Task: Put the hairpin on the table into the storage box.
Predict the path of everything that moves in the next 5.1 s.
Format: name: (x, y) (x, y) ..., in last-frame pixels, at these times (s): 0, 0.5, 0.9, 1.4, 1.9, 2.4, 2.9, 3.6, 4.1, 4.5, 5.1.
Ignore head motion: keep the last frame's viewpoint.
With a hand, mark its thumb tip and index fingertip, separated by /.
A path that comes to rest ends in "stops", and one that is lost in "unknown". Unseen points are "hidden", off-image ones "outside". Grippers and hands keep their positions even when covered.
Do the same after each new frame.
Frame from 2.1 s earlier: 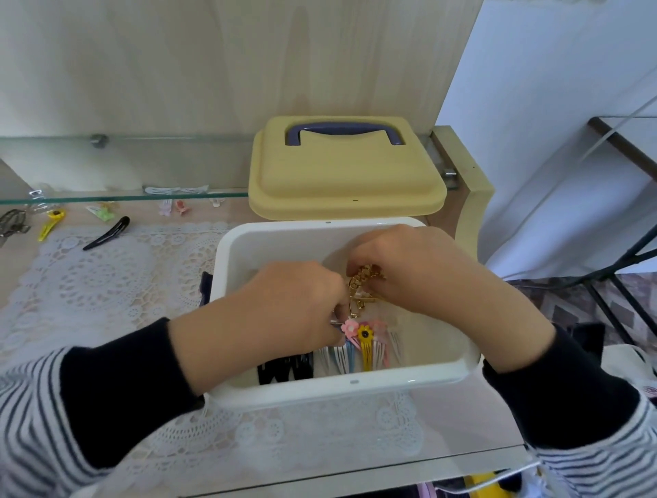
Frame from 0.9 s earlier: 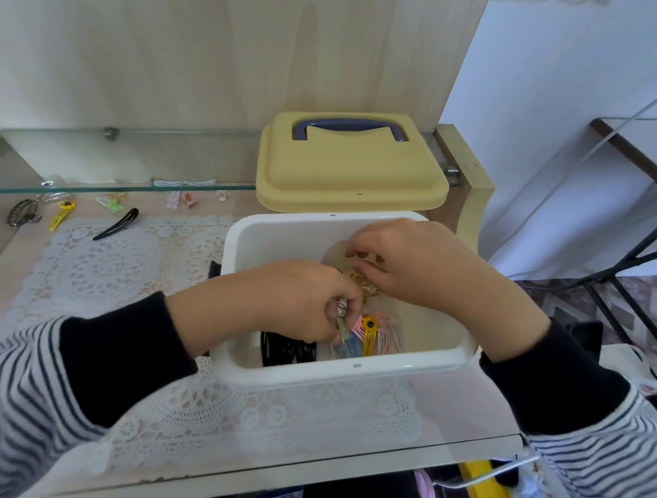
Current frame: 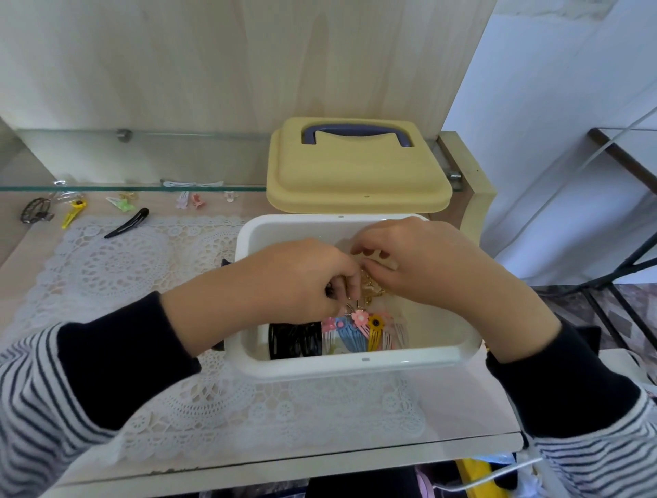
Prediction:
green flower snap clip: (350, 307) (356, 325) (361, 339) (350, 341) (341, 344) stops
black snap hair clip: (128, 224) (128, 224) (128, 224) (128, 224) (128, 224) (128, 224) (128, 224) (119, 236) (122, 231) (107, 240) (158, 195)
pale pink snap clip: (182, 200) (182, 200) (182, 200) (182, 200) (182, 200) (182, 200) (182, 200) (179, 196) (175, 222) (191, 225) (240, 235)
left hand: (343, 306)/(360, 302) (335, 333)/(355, 338) (354, 319)/(341, 323) (363, 312)/(363, 301) (285, 244)/(301, 242) (89, 261)/(99, 235) (123, 249)/(100, 217) (136, 237)/(123, 237) (130, 233)/(118, 236) (103, 234)/(108, 240) (174, 167)/(174, 149)
right hand: (361, 254)/(352, 250) (355, 253)/(346, 248) (357, 251)/(346, 246) (362, 253)/(355, 252) (324, 238)/(314, 225) (78, 265)/(85, 233) (155, 248)/(179, 204) (171, 232)/(179, 208) (169, 233)/(183, 217) (163, 260)/(157, 240) (222, 219)/(200, 232)

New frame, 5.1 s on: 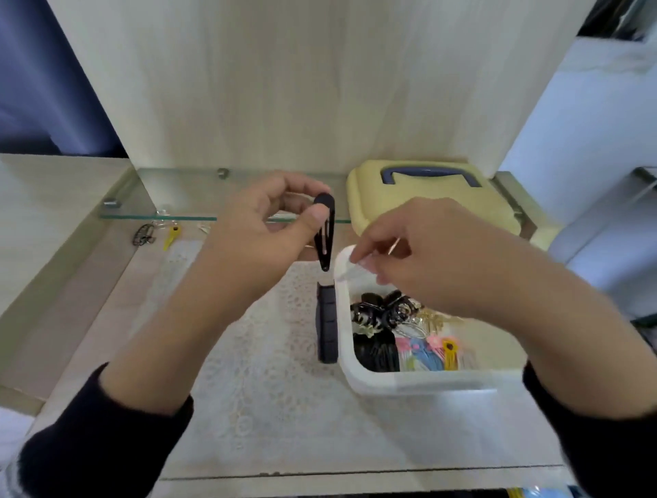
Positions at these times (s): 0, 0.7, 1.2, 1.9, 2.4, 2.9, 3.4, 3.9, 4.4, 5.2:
black snap hair clip: (324, 231) (407, 341) (400, 353) (394, 356) (394, 356) (394, 356) hidden hidden hidden hidden
pale pink snap clip: (368, 263) (449, 340) (434, 335) (408, 357) stops
green star snap clip: (212, 231) (212, 231) (212, 231) (212, 231) (212, 231) (212, 231) (212, 231) (212, 231) (212, 231) (224, 239)
left hand: (324, 208)/(329, 195) (397, 318)/(410, 320) (391, 316)/(396, 319) (386, 278)/(401, 273) (381, 290)/(394, 283) (375, 285)/(393, 280) (330, 249)/(337, 228) (216, 304)/(199, 279) (213, 275)/(204, 245) (213, 237)/(220, 232)
right hand: (361, 250)/(341, 260) (444, 331)/(435, 346) (425, 339)/(413, 344) (417, 352)/(417, 344) (420, 349)/(407, 350) (431, 316)/(415, 315) (396, 246)/(384, 241) (230, 308)/(231, 285) (240, 264)/(267, 230) (269, 264)/(265, 244)

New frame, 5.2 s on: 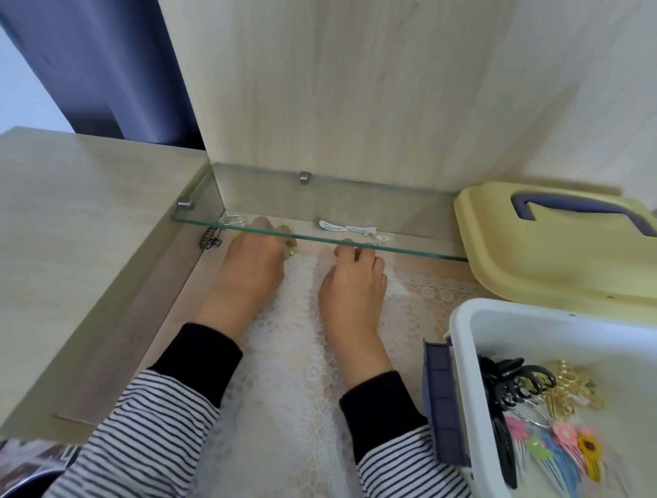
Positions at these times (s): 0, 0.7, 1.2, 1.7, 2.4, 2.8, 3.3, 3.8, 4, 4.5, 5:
green star snap clip: (291, 249) (299, 282) (499, 320) (619, 423) (583, 404) (581, 407) (578, 433) (575, 459) (574, 469) (567, 471) (567, 471)
small pink claw clip: hidden hidden (622, 374) (608, 392) (608, 408) (611, 431) stops
left hand: (281, 247)/(288, 242) (310, 292)/(323, 277) (522, 339)/(532, 312) (639, 445)/(635, 418) (614, 427)/(610, 394) (601, 421)/(608, 398) (628, 471)/(607, 457) (585, 451)/(587, 448) (575, 451)/(591, 453) (592, 378)/(591, 366) (355, 304)/(364, 278)
right hand: (340, 285)/(338, 261) (326, 352)/(324, 312) (631, 386)/(632, 390) (637, 392)/(626, 392) (639, 383)/outside (654, 373)/(611, 357) (644, 374)/(607, 360) (648, 377)/(605, 365) (647, 381)/(607, 367) (641, 346)/(611, 332) (431, 342)/(406, 296)

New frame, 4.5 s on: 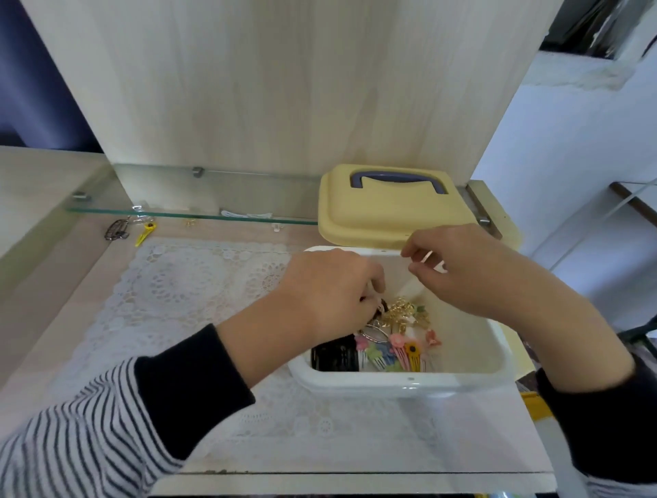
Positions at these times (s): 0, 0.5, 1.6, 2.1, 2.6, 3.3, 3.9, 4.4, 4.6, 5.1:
yellow sunflower snap clip: (146, 233) (146, 233) (146, 233) (147, 237) (147, 251) (251, 194) (383, 319) (392, 366) (390, 373) (389, 363)
tiny white claw clip: (276, 228) hidden hidden (268, 237) (235, 258) (311, 238) (418, 297) hidden hidden hidden
left hand: (378, 285)/(387, 281) (198, 248)/(210, 230) (160, 244)/(150, 231) (153, 240)/(149, 239) (155, 251)/(154, 238) (271, 196)/(260, 171) (401, 332)/(399, 315) (392, 353)/(389, 344) (393, 346)/(393, 340) (397, 296)/(402, 289)
right hand: (409, 260)/(399, 256) (223, 252)/(206, 225) (251, 237)/(274, 209) (263, 235)/(265, 226) (222, 278)/(213, 257) (291, 242)/(280, 241) (420, 300)/(403, 308) (441, 286)/(427, 298) (451, 289)/(433, 301) (422, 278)/(406, 273)

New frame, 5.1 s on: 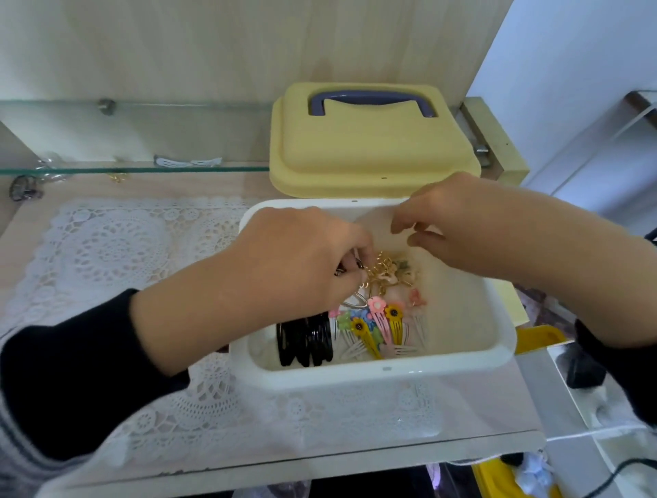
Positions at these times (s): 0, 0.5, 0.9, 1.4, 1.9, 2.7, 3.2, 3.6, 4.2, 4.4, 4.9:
white snap hair clip: (171, 162) (171, 162) (171, 162) (171, 162) (171, 162) (178, 168) (135, 163) (82, 203) (4, 198) (3, 157) (321, 238)
white snap hair clip: (206, 162) (206, 162) (206, 162) (206, 162) (206, 162) (209, 173) (198, 178) (174, 193) (129, 238) (100, 267) (384, 257)
left hand: (372, 261)/(379, 250) (207, 192)/(229, 179) (82, 266)/(71, 238) (106, 233)/(80, 200) (139, 188)/(149, 160) (160, 172)/(165, 171) (106, 154)/(125, 154) (89, 193)/(96, 181) (17, 194)/(3, 182) outside (329, 210)/(332, 212)
right hand: (405, 233)/(386, 227) (289, 183)/(260, 172) (75, 290)/(58, 244) (145, 222)/(179, 180) (191, 186)/(197, 150) (217, 188)/(213, 175) (195, 182)/(185, 170) (173, 195)/(169, 184) (103, 262)/(99, 253) (94, 249)/(89, 248) (369, 247)/(356, 264)

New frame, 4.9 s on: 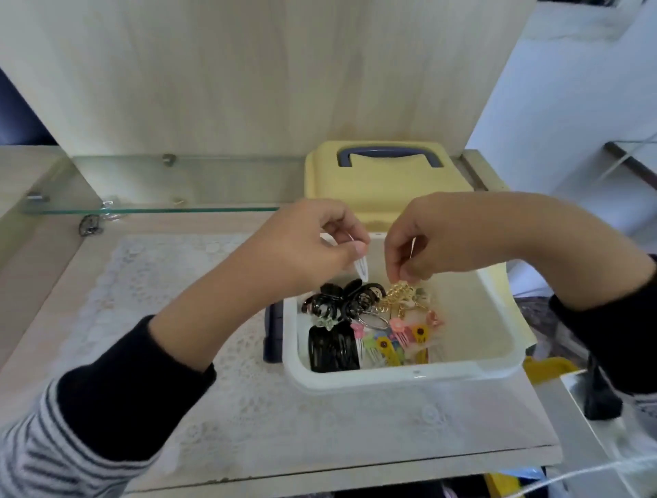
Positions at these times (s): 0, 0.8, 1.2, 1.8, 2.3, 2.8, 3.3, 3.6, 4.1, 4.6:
white snap hair clip: (360, 264) (380, 337) (382, 346) (379, 352) hidden hidden hidden hidden hidden hidden
white snap hair clip: (411, 279) (412, 319) (413, 335) (432, 354) (436, 343) (436, 343) (436, 343) hidden hidden hidden
dark metal claw clip: (90, 225) (90, 225) (90, 225) (90, 225) (90, 225) (90, 225) (90, 225) (90, 225) (90, 225) (111, 232)
small gold claw clip: (180, 201) (180, 201) (180, 201) (180, 201) (180, 201) (180, 201) (180, 201) (180, 201) (182, 210) (185, 219)
left hand: (368, 241)/(371, 243) (387, 318)/(390, 320) (387, 328)/(388, 325) (377, 325)/(384, 325) (377, 286)/(383, 287) (181, 247)/(195, 229) (137, 295)/(105, 270) (131, 264)/(97, 238) (133, 245)/(103, 236) (121, 234)/(106, 225)
right hand: (399, 271)/(390, 284) (412, 362)/(426, 345) (412, 350)/(411, 323) (417, 322)/(431, 313) (387, 254)/(401, 264) (237, 229)/(225, 203) (176, 293)/(182, 248) (171, 259)/(184, 224) (170, 230)/(173, 197) (181, 224)/(183, 218)

